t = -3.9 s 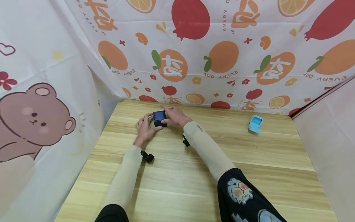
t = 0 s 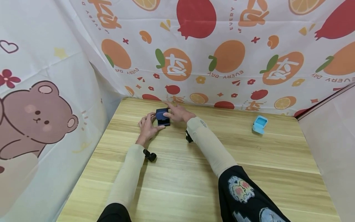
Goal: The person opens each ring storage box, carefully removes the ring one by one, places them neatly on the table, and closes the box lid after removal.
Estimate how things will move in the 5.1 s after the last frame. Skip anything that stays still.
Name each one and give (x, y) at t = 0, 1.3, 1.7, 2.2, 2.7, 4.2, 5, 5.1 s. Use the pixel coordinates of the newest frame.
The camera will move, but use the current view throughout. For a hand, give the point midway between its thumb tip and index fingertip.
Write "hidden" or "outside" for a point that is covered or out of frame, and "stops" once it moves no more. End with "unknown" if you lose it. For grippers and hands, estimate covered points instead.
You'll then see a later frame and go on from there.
right hand: (154, 108) (155, 105) (158, 103) (157, 106) (158, 105) (155, 107) (155, 118) (155, 118)

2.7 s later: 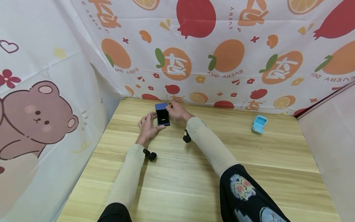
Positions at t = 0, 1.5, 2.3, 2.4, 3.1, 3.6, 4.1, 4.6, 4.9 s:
right hand: (157, 104) (155, 106) (155, 117) stops

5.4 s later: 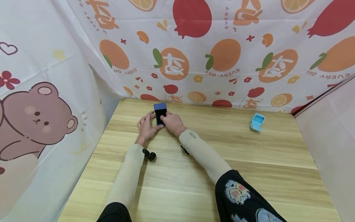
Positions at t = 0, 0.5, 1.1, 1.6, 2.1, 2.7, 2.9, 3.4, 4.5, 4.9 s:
right hand: (153, 120) (153, 121) (153, 120) (153, 120) (153, 119) (154, 117) (155, 117) (155, 114) (159, 113) (158, 113)

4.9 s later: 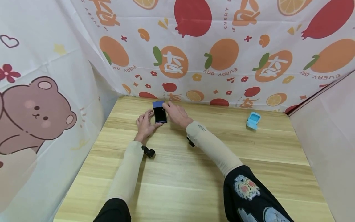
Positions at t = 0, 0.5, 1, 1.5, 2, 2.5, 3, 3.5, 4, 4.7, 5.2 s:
small silver ring: (164, 110) (164, 112) (163, 120) (164, 124) (163, 127) (164, 129) (161, 131) stops
left hand: (147, 116) (147, 116) (147, 116) (147, 116) (147, 116) (147, 116) (146, 116) (147, 116) (147, 116) (144, 113) (134, 100)
right hand: (157, 111) (157, 112) (156, 119) (156, 124) (154, 127) (151, 128) (148, 128) (150, 128) (157, 126) (163, 125) (166, 115)

